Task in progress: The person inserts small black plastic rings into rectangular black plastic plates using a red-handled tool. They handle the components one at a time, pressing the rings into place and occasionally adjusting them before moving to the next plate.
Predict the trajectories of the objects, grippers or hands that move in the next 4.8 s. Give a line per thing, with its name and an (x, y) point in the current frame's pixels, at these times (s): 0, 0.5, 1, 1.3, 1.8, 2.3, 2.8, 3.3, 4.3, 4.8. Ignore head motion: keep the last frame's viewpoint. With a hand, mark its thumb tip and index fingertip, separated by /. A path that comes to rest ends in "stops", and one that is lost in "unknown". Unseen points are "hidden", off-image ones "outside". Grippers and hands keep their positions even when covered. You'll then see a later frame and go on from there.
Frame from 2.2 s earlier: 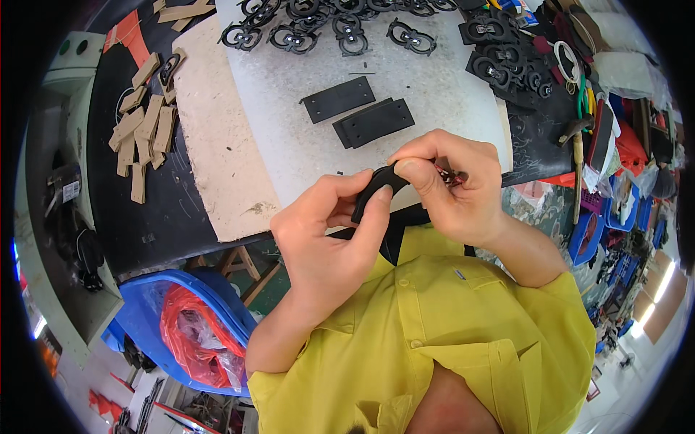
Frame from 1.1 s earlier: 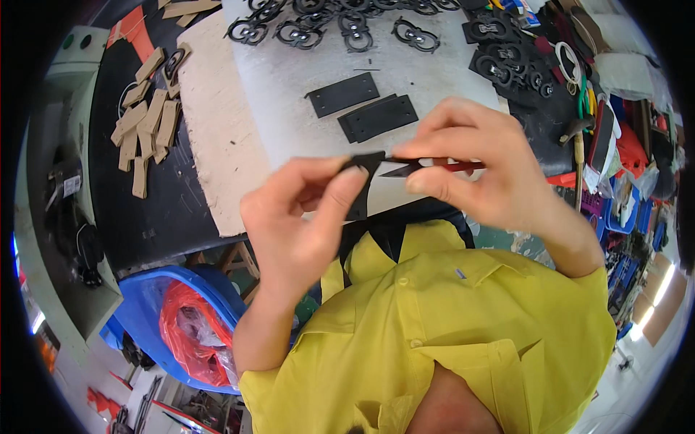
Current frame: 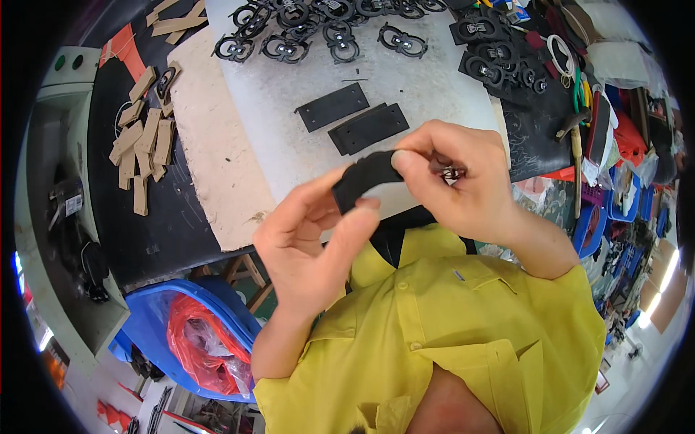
red-handled thread snips: (448, 173) (414, 181) (425, 182) (420, 171) (411, 190) (457, 151) (446, 145) (535, 68) (443, 211) (452, 157)
black plate with ring attached: (367, 177) (350, 176) (356, 178) (355, 176) (373, 163) (378, 186) (370, 181) (477, 75) (483, 78) (483, 78)
black plastic double ring: (403, 41) (403, 41) (403, 41) (403, 41) (403, 41) (403, 41) (403, 41) (407, 41) (367, 174) (362, 172)
left hand: (356, 201)/(344, 171) (326, 186)/(344, 183) (326, 191)/(346, 193) (337, 198)/(334, 172) (330, 191)/(365, 176) (325, 201)/(331, 159) (344, 180)/(351, 173) (397, 33)/(374, 24) (357, 172)/(340, 157) (364, 175)/(339, 141)
right hand: (401, 165)/(404, 162) (428, 190)/(417, 164) (442, 191)/(429, 171) (429, 188)/(415, 168) (407, 194)/(397, 179) (422, 175)/(403, 175) (410, 165)/(400, 164) (501, 60)/(511, 64) (406, 193)/(410, 167) (398, 176)/(399, 167)

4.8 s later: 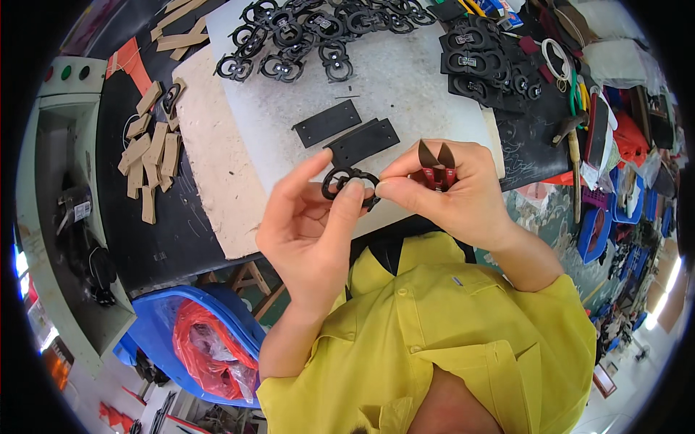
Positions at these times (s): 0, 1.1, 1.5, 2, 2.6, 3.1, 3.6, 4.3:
red-handled thread snips: (438, 169) (484, 165) (423, 239) (459, 161) (439, 195) (427, 173) (400, 256) (411, 194)
black rectangular plate: (327, 123) (321, 115) (356, 145) (375, 178) (378, 201) (369, 192) (352, 205) (350, 222)
black plastic double ring: (352, 187) (409, 142) (352, 214) (386, 192) (383, 210) (372, 201) hidden hidden
left hand: (354, 189)/(330, 158) (291, 141)/(297, 119) (310, 179)/(321, 153) (346, 217)/(342, 178) (358, 219)/(357, 197) (365, 217)/(342, 162) (330, 203)/(331, 182) (342, 215)/(344, 201)
right hand: (387, 189)/(388, 180) (422, 160)/(417, 142) (400, 218)/(369, 211) (394, 192)/(399, 175) (385, 212)/(400, 189) (383, 208)/(396, 203) (395, 217)/(376, 202) (408, 206)/(394, 179)

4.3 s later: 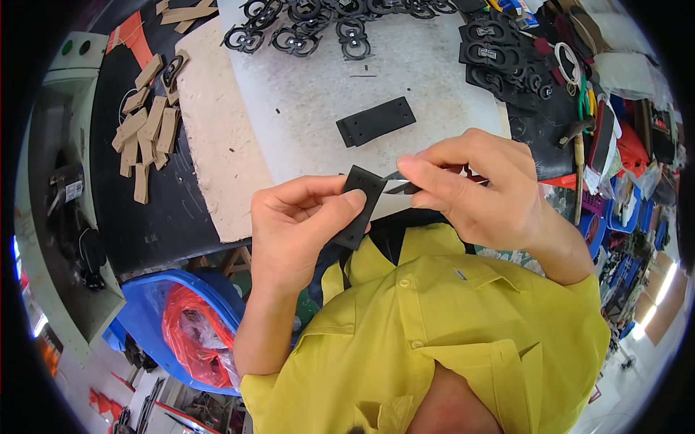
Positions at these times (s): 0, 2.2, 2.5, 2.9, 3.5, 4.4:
red-handled thread snips: (429, 179) (421, 178) (414, 173) (408, 184) (412, 175) (551, 49)
black rectangular plate: (358, 206) (348, 174) (358, 172) (360, 144) (379, 153) (493, 46)
black plastic double ring: hidden (350, 158) (357, 159) (364, 155) (376, 149) (498, 44)
left hand: (352, 198)/(354, 184) (325, 174)/(324, 160) (338, 185)/(335, 165) (324, 164)/(337, 138) (347, 182)/(340, 144) (344, 50)/(325, 48)
right hand: (423, 192)/(414, 162) (423, 190)/(416, 160) (427, 183)/(423, 162) (403, 194)/(404, 167) (403, 179)/(407, 169) (521, 48)/(517, 43)

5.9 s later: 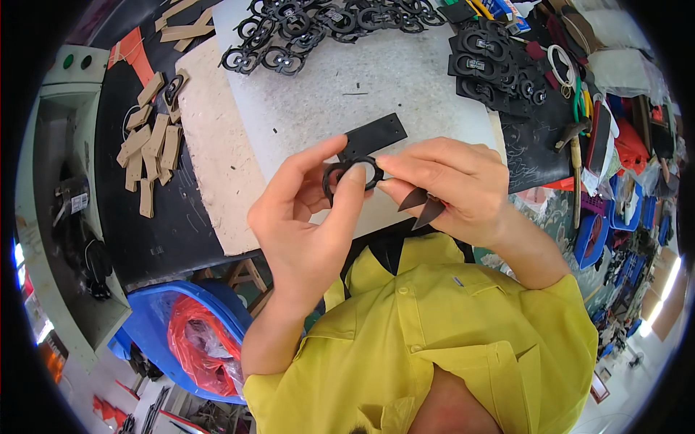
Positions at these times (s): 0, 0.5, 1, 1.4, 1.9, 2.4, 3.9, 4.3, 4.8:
red-handled thread snips: (427, 205) (440, 153) (426, 236) (478, 201) (475, 203) (458, 201) (439, 162) (456, 227) (438, 175)
black rectangular plate: (374, 136) (374, 136) (374, 136) (374, 136) (344, 131) (386, 174) (383, 186) (367, 192) (373, 198)
black plastic double ring: (353, 178) (357, 175) (363, 196) (426, 154) (394, 197) (379, 208) (382, 194) (376, 191) (368, 186)
left hand: (356, 178)/(346, 151) (348, 171)/(328, 156) (355, 191)/(340, 183) (364, 174)/(356, 148) (319, 151)/(321, 131) (342, 195)/(354, 169) (372, 203)/(360, 163) (352, 206)/(345, 175) (346, 211)/(351, 186)
right hand: (399, 184)/(391, 164) (391, 176)/(396, 168) (407, 216)/(405, 188) (444, 180)/(441, 159) (427, 204)/(414, 186) (407, 206)/(399, 193) (395, 199)/(404, 189) (410, 209)/(400, 174) (395, 195)/(390, 180)

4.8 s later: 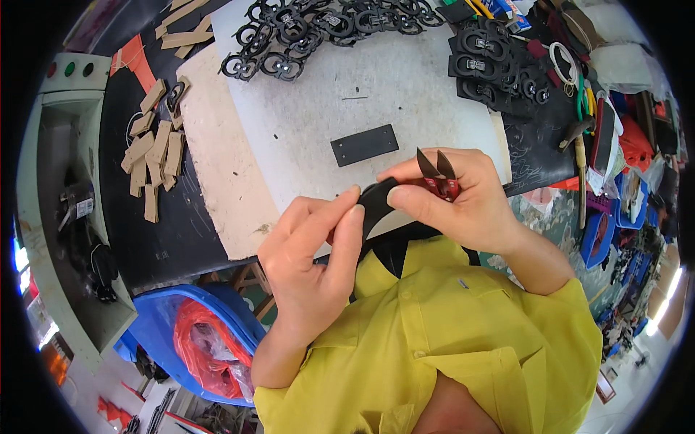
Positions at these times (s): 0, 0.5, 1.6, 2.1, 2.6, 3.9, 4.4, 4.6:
red-handled thread snips: (440, 179) (442, 173) (427, 196) (397, 220) (434, 190) (426, 189) (418, 198) (413, 198)
black rectangular plate: (375, 203) (377, 203) (365, 228) (353, 200) (365, 189) (357, 188) (360, 160) (377, 168)
left hand: (348, 216)/(352, 191) (390, 209)/(374, 186) (362, 212)/(359, 206) (346, 186)/(341, 179) (344, 183)/(335, 175) (331, 196)/(332, 186) (326, 180)/(338, 157) (335, 187)/(348, 161)
right hand: (397, 200)/(392, 184) (401, 185)/(404, 185) (434, 208)/(422, 191) (400, 225)/(398, 209) (394, 215)/(397, 201) (434, 199)/(419, 181) (417, 207)/(408, 179) (418, 211)/(401, 191)

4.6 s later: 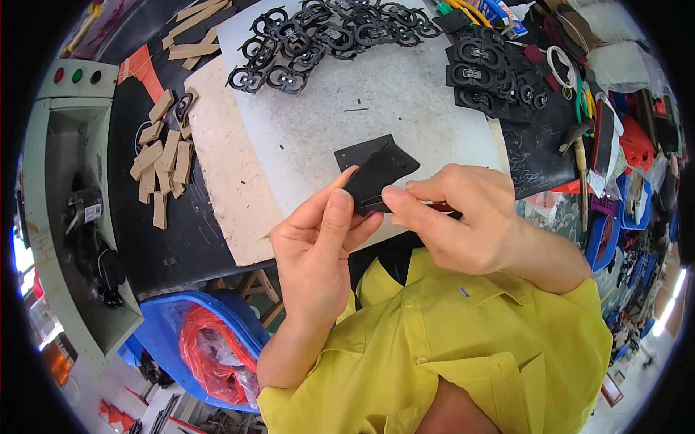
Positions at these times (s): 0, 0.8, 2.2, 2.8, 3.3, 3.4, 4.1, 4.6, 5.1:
red-handled thread snips: (413, 204) (457, 153) (405, 89) (425, 103) (421, 239) (428, 230) (442, 214) (415, 254) (447, 232)
black rectangular plate: (379, 177) (381, 181) (477, 73) stops
black rectangular plate: (364, 152) (364, 152) (364, 152) (364, 152) (364, 152) (364, 152) (364, 152) (364, 152) (377, 170)
black plastic double ring: hidden (385, 183) (478, 72) stops
black plastic double ring: (285, 78) (285, 78) (337, 105) (355, 132) (361, 208) (363, 205) (366, 203) (376, 208) (389, 221)
left hand: (337, 195)/(350, 170) (331, 196)/(336, 172) (347, 114)/(322, 73) (350, 136)/(337, 112) (358, 205)/(354, 186) (364, 210)/(361, 186) (356, 204)/(342, 188) (377, 214)/(369, 194) (349, 184)/(351, 164)
right hand: (417, 217)/(401, 198) (430, 167)/(417, 174) (377, 100)/(377, 84) (384, 122)/(388, 112) (400, 219)/(395, 194) (402, 220)/(395, 195) (400, 214)/(396, 192) (425, 224)/(403, 211) (421, 222)/(406, 212)

